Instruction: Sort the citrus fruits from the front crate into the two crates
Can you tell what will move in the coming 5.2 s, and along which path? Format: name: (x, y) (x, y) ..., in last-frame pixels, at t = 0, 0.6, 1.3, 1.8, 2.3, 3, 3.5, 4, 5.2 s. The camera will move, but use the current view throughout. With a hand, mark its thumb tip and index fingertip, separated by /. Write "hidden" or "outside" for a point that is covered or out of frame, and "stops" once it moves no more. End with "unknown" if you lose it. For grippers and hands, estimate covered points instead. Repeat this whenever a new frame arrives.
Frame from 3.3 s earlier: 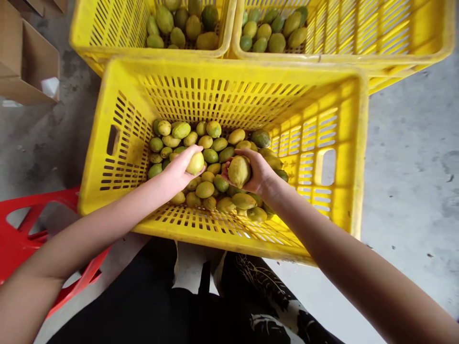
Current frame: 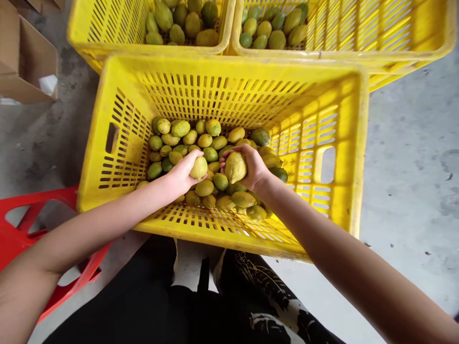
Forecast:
large yellowish pointed lemon: (235, 167) (231, 175) (226, 179) (229, 173) (231, 170) (235, 167) stops
right hand: (227, 146)/(227, 150) (218, 158)/(222, 159) (217, 160)/(219, 163) (222, 154)/(219, 157) unknown

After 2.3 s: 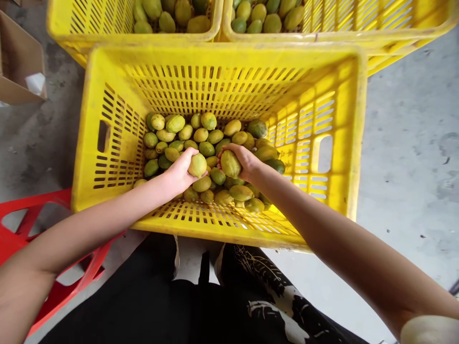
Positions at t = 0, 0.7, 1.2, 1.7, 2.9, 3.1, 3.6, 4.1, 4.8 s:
large yellowish pointed lemon: (228, 164) (231, 160) (230, 160) (230, 159) (230, 157) (230, 156) (233, 154) (230, 155) (228, 158)

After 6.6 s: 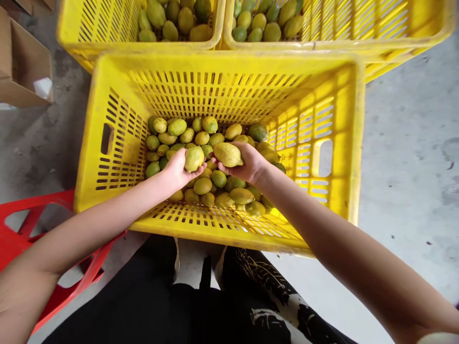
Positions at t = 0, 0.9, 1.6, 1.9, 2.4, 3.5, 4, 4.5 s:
small yellow-green lemon: (194, 159) (196, 170) (198, 170) (198, 172) (198, 173) (193, 177) (203, 185) (203, 185)
large yellowish pointed lemon: (228, 155) (228, 155) (227, 158) (228, 159) (229, 158) outside stops
left hand: (189, 151)/(199, 149) (198, 159)/(205, 157) (210, 155)/(206, 155) (203, 158)/(202, 158) (203, 160)/(205, 160) (199, 164)/(198, 162) unknown
right hand: (222, 143)/(213, 142) (219, 141)/(221, 141) (217, 142)/(218, 140) (220, 146)/(218, 144) (219, 144)/(218, 144) (183, 68)/(183, 48) (192, 78)/(179, 51) (202, 137)/(194, 128)

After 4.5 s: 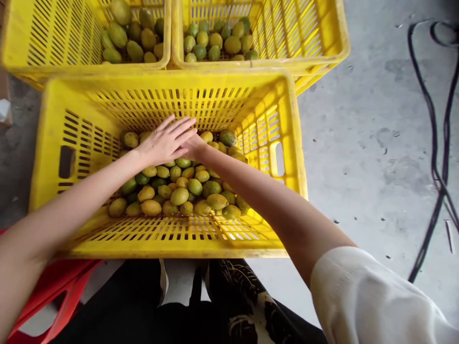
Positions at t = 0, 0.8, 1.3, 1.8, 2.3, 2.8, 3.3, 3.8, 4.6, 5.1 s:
small yellow-green lemon: (179, 196) (179, 196) (179, 196) (164, 172) (142, 161) (148, 160) (140, 157) (141, 154) (143, 158) (145, 155)
large bumpy green lemon: (212, 189) (212, 189) (205, 186) (198, 181) (175, 152) (188, 146) (184, 150) (189, 151) (194, 154) (197, 155)
left hand: (186, 151)/(196, 131) (192, 195)/(203, 189) (167, 177)/(164, 168) (174, 163)/(169, 165) (160, 141)/(154, 150) (168, 141)/(157, 151) (148, 129)/(149, 145) (144, 129)/(150, 141) (156, 140)/(151, 145) (148, 138)/(149, 142)
right hand: (174, 149)/(166, 141) (198, 151)/(196, 150) (198, 202)/(202, 191) (187, 182)/(199, 180) (158, 145)/(161, 137) (179, 129)/(177, 135) (178, 134)/(182, 137) (181, 132)/(183, 135) (183, 133)/(185, 139) (187, 134)/(188, 140)

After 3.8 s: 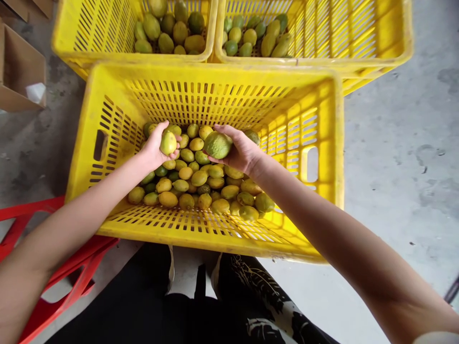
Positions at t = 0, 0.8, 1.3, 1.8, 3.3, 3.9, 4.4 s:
small yellow-green lemon: (168, 143) (170, 148) (172, 145) (174, 149) (177, 145) (174, 155) (176, 160)
large bumpy green lemon: (217, 145) (221, 149) (222, 150) (225, 150) (217, 146) (208, 164) (209, 162)
left hand: (172, 119)/(177, 132) (183, 131)/(178, 136) (175, 128)/(176, 133) (183, 130)/(180, 137) (178, 129)/(184, 133) (179, 142)/(185, 145) (183, 145)/(179, 145)
right hand: (212, 125)/(212, 129) (212, 126)/(213, 133) (215, 128)/(214, 134) (217, 127)/(215, 129) (213, 123)/(207, 134) (206, 147)/(203, 153) (205, 142)/(201, 148)

